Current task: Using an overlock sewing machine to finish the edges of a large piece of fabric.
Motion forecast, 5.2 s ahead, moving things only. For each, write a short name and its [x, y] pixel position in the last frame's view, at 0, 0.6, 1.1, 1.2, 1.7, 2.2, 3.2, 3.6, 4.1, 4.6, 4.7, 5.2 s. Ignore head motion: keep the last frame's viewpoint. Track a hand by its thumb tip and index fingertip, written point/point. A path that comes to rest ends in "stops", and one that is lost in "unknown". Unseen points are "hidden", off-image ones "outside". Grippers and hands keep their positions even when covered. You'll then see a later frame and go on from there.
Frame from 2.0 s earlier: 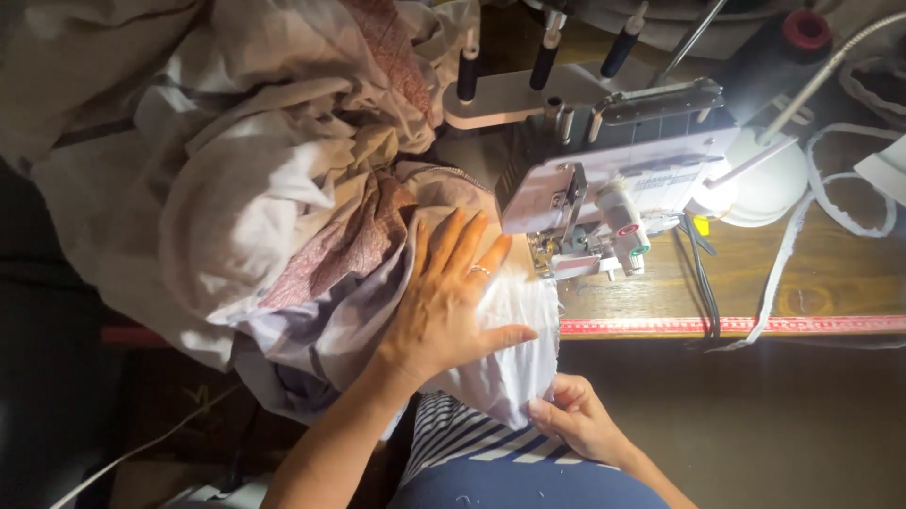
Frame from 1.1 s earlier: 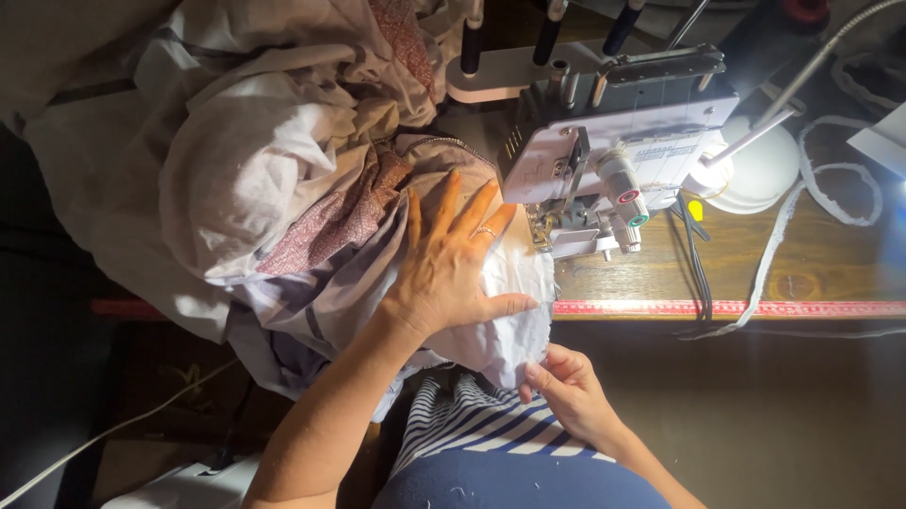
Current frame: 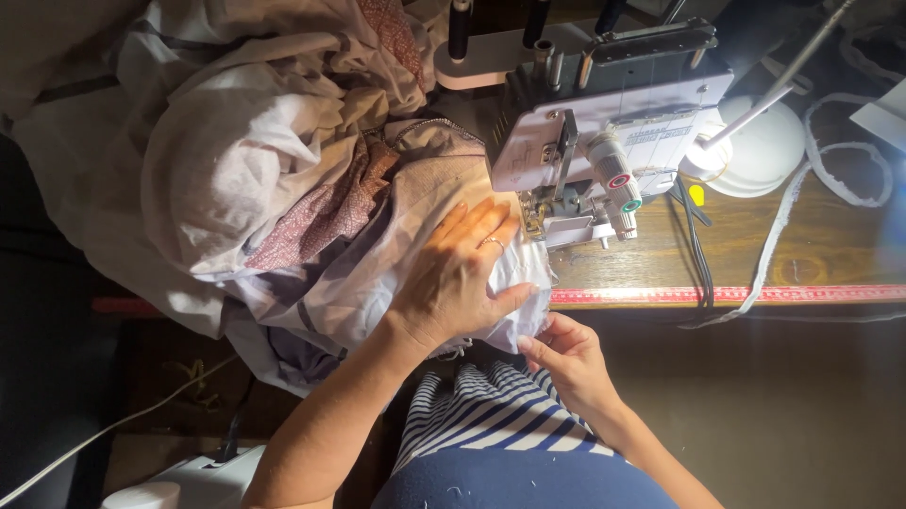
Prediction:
large lilac patterned fabric: [304, 195] [308, 190] [308, 190] [307, 192] [309, 191] [311, 186] [308, 194] [336, 201] [304, 195] [340, 196] [342, 207] [303, 195]
left hand: [530, 289]/[517, 213] [535, 283]/[514, 203] [540, 293]/[514, 216] [538, 289]/[515, 214] [541, 283]/[512, 205] [540, 283]/[507, 197] [333, 272]/[332, 277] [271, 83]/[252, 30] [185, 143]/[124, 106] outside [199, 32]/outside [505, 277]/[512, 214]
right hand: [520, 343]/[521, 336] [526, 330]/[527, 327] [522, 328]/[528, 320] [521, 330]/[530, 319] [525, 319]/[533, 313] [528, 312]/[526, 304] [506, 340]/[505, 329] [604, 365]/[542, 378] [443, 328]/[423, 312] [528, 418]/[535, 411] [517, 417]/[520, 379] [518, 371]/[537, 381]

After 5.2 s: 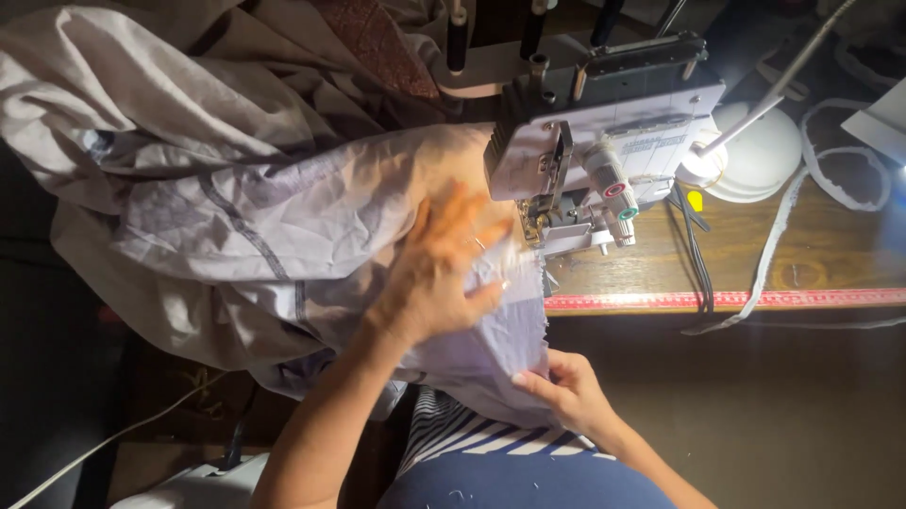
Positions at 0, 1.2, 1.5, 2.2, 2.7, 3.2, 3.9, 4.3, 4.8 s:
left hand: [503, 284]/[509, 221] [538, 293]/[504, 211] [541, 293]/[501, 208] [540, 298]/[505, 208] [536, 294]/[497, 206] [540, 296]/[514, 223] [542, 293]/[508, 206] stops
right hand: [517, 377]/[537, 387] [540, 371]/[536, 382] [537, 368]/[534, 379] [531, 366]/[525, 371] [528, 358]/[529, 372] [530, 356]/[526, 368] [529, 347]/[525, 367] [528, 350]/[523, 363] [529, 361]/[526, 370]

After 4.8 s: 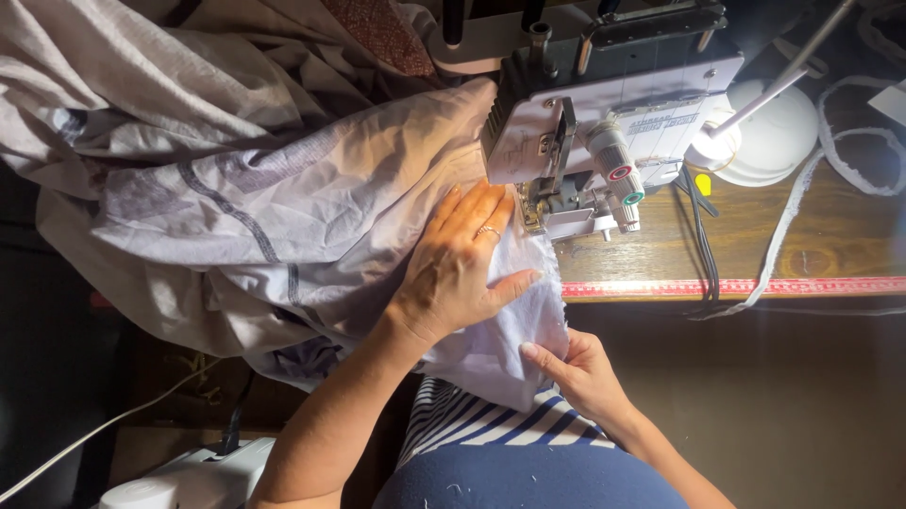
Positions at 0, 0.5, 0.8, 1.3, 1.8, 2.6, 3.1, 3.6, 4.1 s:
left hand: [536, 277]/[508, 194] [530, 275]/[503, 181] [529, 275]/[506, 191] [539, 291]/[505, 190] [538, 292]/[492, 190] [539, 287]/[505, 190] [538, 290]/[498, 177] [531, 287]/[510, 220] [537, 292]/[501, 189]
right hand: [527, 349]/[524, 358] [530, 348]/[514, 356] [523, 350]/[515, 351] [526, 344]/[518, 348] [521, 350]/[513, 335] [524, 359]/[534, 363] [528, 349]/[522, 349] [521, 355]/[516, 345] [532, 346]/[532, 341]

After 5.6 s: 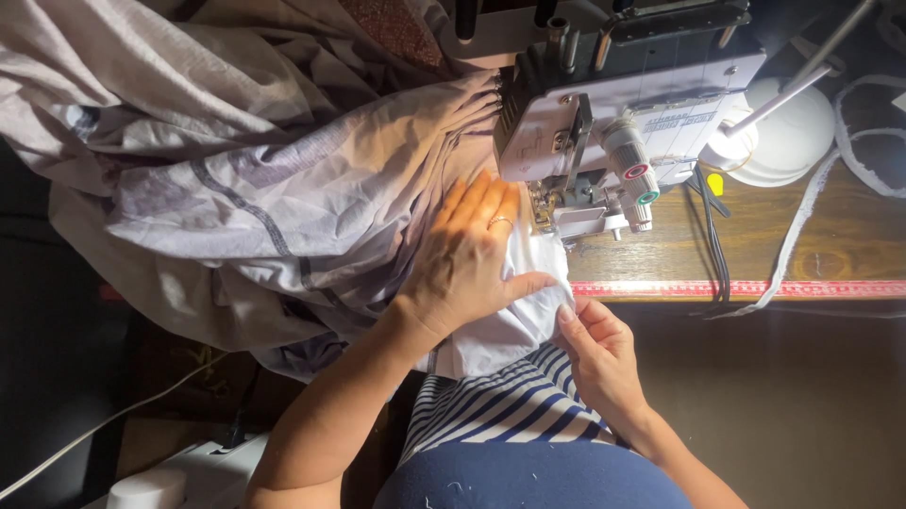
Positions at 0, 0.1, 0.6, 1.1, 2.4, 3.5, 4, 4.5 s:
large lilac patterned fabric: [311, 195] [310, 194] [310, 190] [310, 184] [314, 171] [336, 176] [309, 193] [328, 185]
left hand: [558, 287]/[513, 190] [556, 290]/[510, 186] [553, 287]/[504, 186] [545, 278]/[499, 159] [523, 235]/[493, 89] [393, 308]/[395, 292] [173, 155]/[125, 127] unknown
right hand: [562, 311]/[549, 312] [565, 309]/[551, 312] [562, 304]/[555, 294] [536, 313]/[542, 309] [528, 303]/[535, 277] [567, 304]/[545, 275] [485, 383]/[478, 339] [523, 416]/[520, 418]

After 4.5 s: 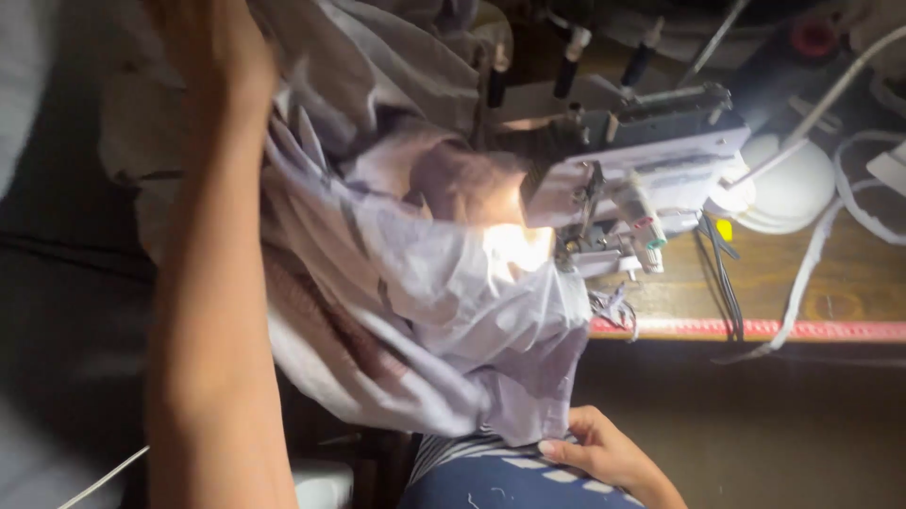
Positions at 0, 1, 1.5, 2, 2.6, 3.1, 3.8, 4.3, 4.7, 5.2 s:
large lilac patterned fabric: [368, 226] [367, 258] [355, 265] [353, 282] [336, 238] [344, 239] [341, 246] [340, 254] [336, 257] [338, 261]
right hand: [540, 445]/[538, 449] [540, 494]/[541, 494] outside [501, 468]/[509, 467] [537, 368]/[526, 353] [568, 412]/[577, 426] [567, 415]/[562, 422] [565, 418]/[563, 427] stops

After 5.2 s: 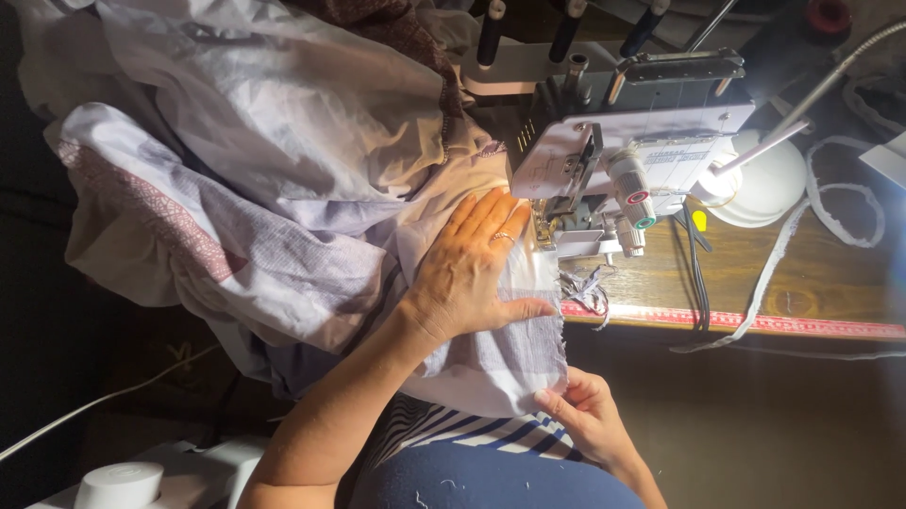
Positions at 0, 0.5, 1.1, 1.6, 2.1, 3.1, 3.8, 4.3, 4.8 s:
large lilac patterned fabric: [311, 212] [314, 209] [316, 201] [316, 199] [317, 196] [323, 190] stops
left hand: [555, 314]/[525, 208] [551, 310]/[521, 201] [556, 300]/[509, 204] [556, 296]/[531, 209] [558, 313]/[527, 201] [548, 297]/[534, 205] [550, 290]/[524, 196] [558, 290]/[537, 229] [559, 298]/[534, 203]
right hand: [537, 395]/[539, 406] [538, 392]/[531, 395] [539, 383]/[526, 376] [538, 385]/[531, 382] [539, 381]/[537, 384] [545, 365]/[545, 370] [555, 347]/[548, 350] [556, 344]/[551, 343] [555, 346]/[553, 334]

